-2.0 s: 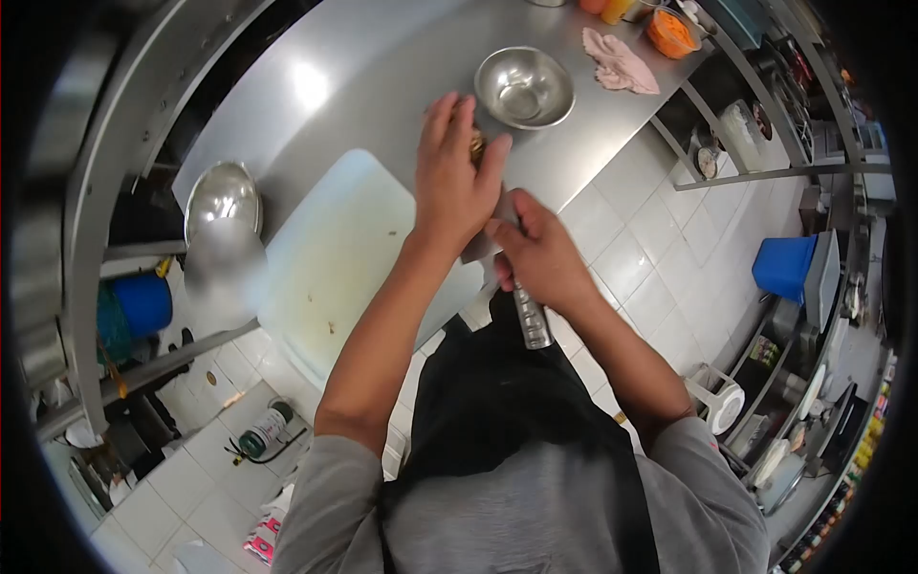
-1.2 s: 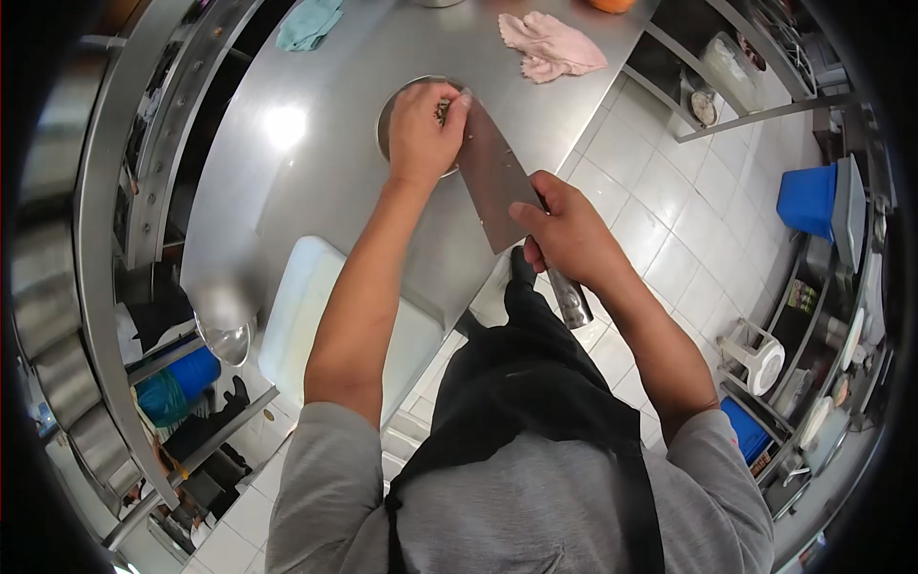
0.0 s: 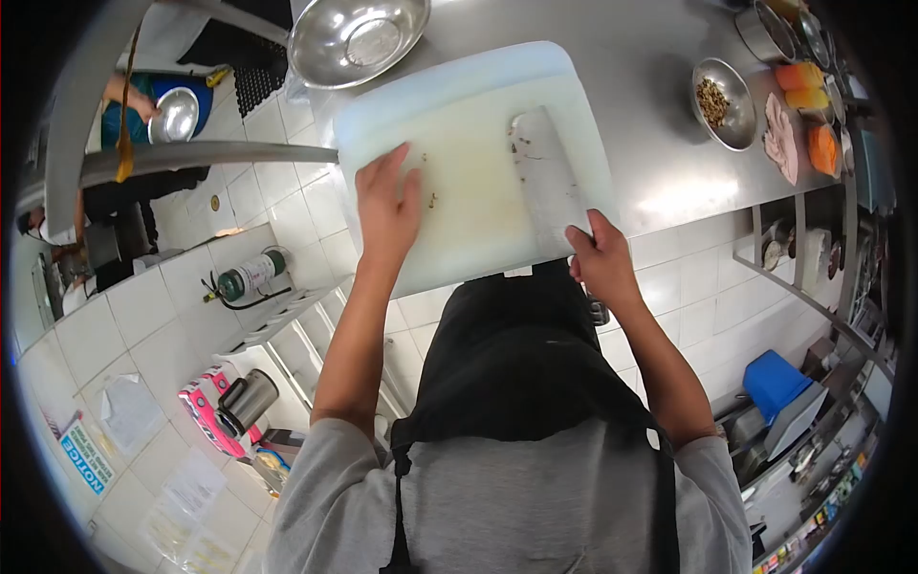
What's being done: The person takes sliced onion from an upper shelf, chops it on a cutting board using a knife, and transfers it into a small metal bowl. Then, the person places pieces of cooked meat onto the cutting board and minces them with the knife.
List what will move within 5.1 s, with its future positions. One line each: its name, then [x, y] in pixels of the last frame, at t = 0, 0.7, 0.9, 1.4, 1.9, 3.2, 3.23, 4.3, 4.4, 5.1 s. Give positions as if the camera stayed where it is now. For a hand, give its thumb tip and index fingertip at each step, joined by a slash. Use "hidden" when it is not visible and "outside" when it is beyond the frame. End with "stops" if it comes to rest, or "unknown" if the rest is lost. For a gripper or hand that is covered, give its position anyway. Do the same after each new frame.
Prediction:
steel cleaver: [554, 201] [476, 233] [476, 240] [673, 190] [752, 196] [477, 70] [480, 70] [519, 116] stops
pink cloth: [780, 138] [780, 138] [780, 138] [780, 138] [780, 138] [780, 138] [780, 138] [771, 138] [739, 157] [762, 163]
left hand: [412, 168]/[408, 152] [476, 253]/[433, 201] [477, 254]/[429, 202] [693, 250]/[701, 151] [762, 216]/[767, 145] [843, 113]/[835, 106] [849, 123]/[844, 113] [645, 298]/[628, 288] [666, 312]/[646, 299] [651, 232]/[633, 215]
right hand: [569, 231]/[576, 237] [489, 265]/[492, 259] [490, 266]/[490, 261] [678, 218]/[675, 217] [774, 217]/[766, 214] [617, 202]/[611, 187] [629, 204]/[624, 188] [763, 155]/[770, 134] [733, 180]/[730, 157] [773, 170]/[766, 144]

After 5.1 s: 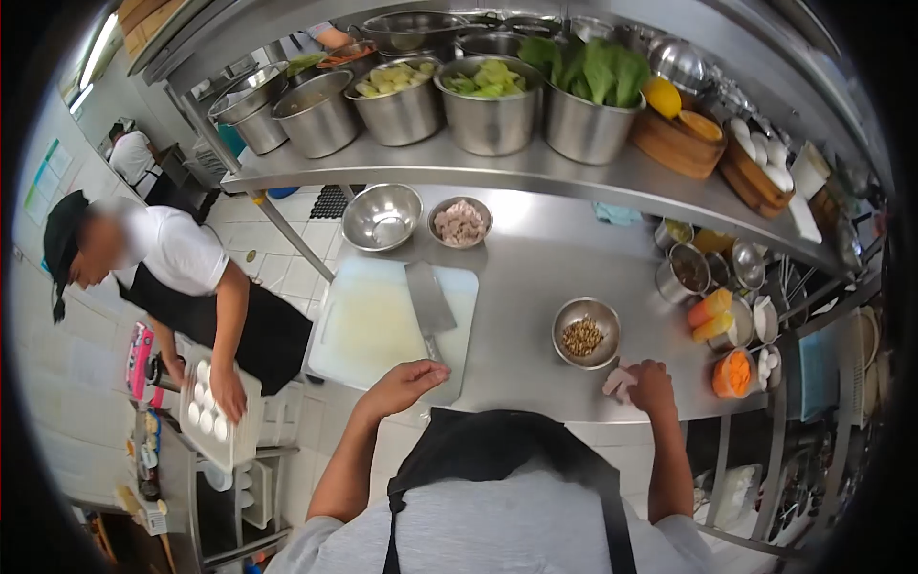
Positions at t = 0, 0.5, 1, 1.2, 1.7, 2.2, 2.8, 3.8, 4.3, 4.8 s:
left hand: [443, 374]/[448, 372] [399, 311]/[409, 329] stops
right hand: [629, 387]/[629, 367] [550, 327]/[553, 298] [389, 77]/[385, 35] [424, 49]/[409, 29] [418, 17]/[405, 6] [416, 35]/[404, 26] [515, 2]/outside [495, 32]/[490, 28] [500, 47]/[496, 46] [505, 50]/[500, 51]

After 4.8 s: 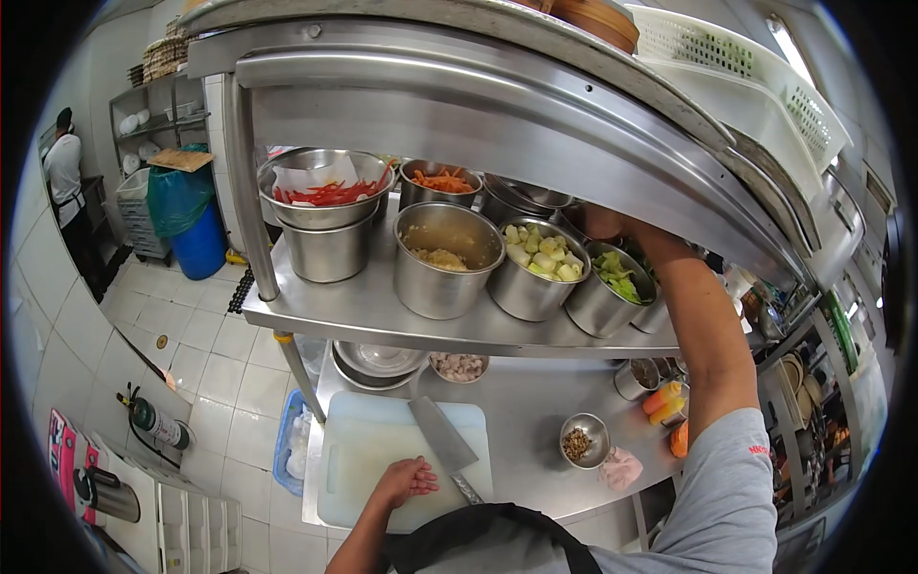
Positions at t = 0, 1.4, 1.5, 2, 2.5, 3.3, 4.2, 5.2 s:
sliced red onion: hidden hidden hidden hidden hidden hidden [601, 224] [618, 243]

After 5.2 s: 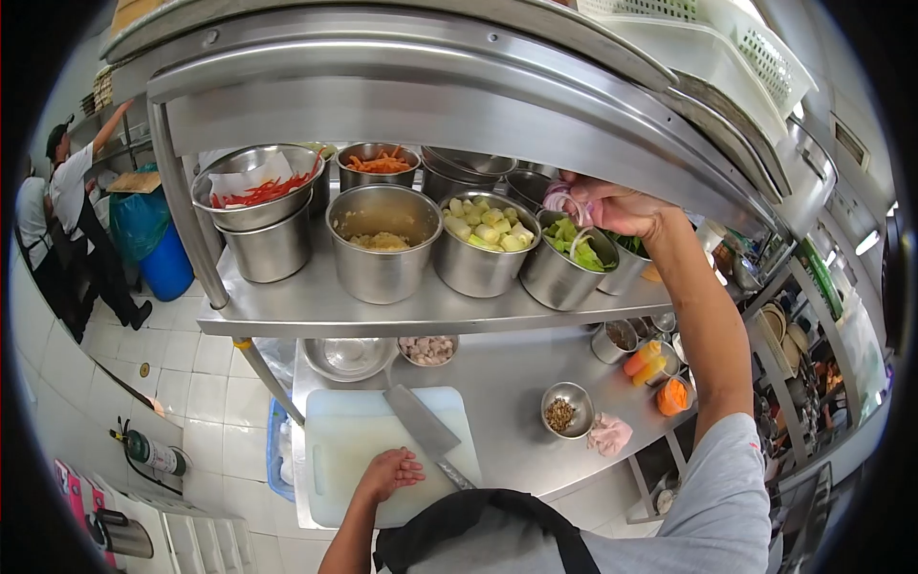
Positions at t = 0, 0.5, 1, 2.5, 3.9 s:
steel cleaver: [426, 429] [426, 429] [426, 429] [452, 457] [432, 463]
sliced red onion: [565, 204] [528, 344] [397, 480] [409, 481] [408, 479]
left hand: [402, 449]/[411, 458] [399, 450]/[408, 457] [375, 470]/[379, 473] [413, 485]/[393, 469] [402, 478]/[399, 476]
right hand: [573, 196]/[565, 176] [540, 350]/[523, 324] [401, 487]/[399, 481] [490, 472]/[488, 462] [480, 470]/[480, 464]

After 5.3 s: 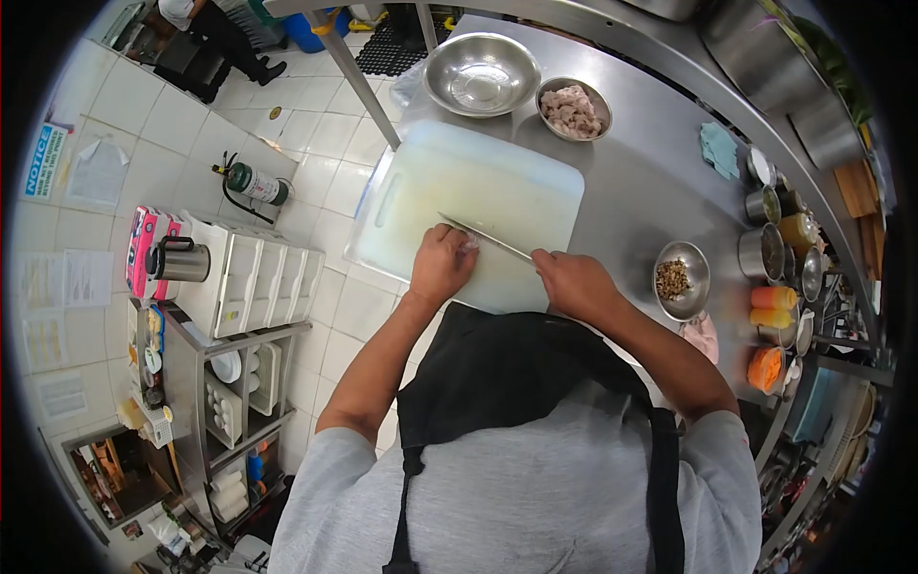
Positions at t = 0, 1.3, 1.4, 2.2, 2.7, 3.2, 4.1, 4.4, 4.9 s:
steel cleaver: [495, 241] [490, 248] [491, 248] [492, 254] [485, 257] [485, 259] [528, 250] [521, 271] [539, 279]
left hand: [471, 252]/[465, 243] [465, 255]/[463, 247] [465, 255]/[463, 247] [467, 259]/[462, 255] [463, 265]/[462, 256] [461, 267]/[460, 264] [459, 213]/[469, 211] [444, 221]/[468, 209] [476, 275]/[492, 223]
right hand: [542, 274]/[545, 266] [541, 273]/[542, 267] [542, 275]/[543, 268] [541, 275]/[543, 269] [537, 280]/[539, 275] [537, 287]/[537, 279] [555, 293]/[559, 283] [558, 320]/[558, 302] [544, 332]/[550, 321]

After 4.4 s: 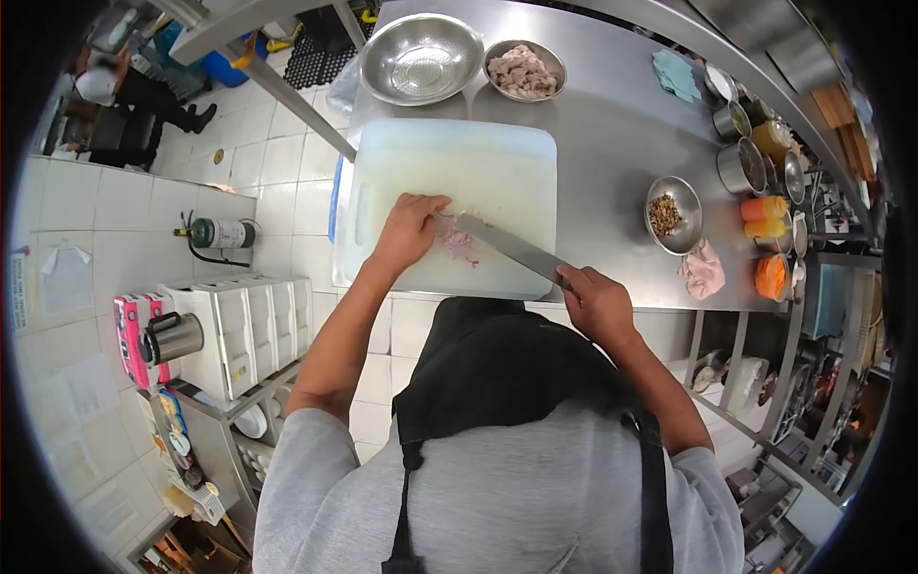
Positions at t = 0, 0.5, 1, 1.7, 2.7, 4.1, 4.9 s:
steel cleaver: [519, 251] [539, 253] [501, 269] [486, 259] [480, 262] [473, 260] [465, 261]
left hand: [425, 220]/[446, 201] [473, 266]/[476, 209] [469, 253]/[474, 224] [464, 252]/[470, 229] [464, 247]/[467, 244] [456, 251]/[456, 242] [447, 252]/[445, 243]
right hand: [569, 290]/[564, 272] [558, 305]/[560, 292] [505, 324]/[514, 314] [494, 328]/[500, 316] [487, 333]/[494, 318] [492, 330]/[497, 315] [486, 325]/[492, 313]

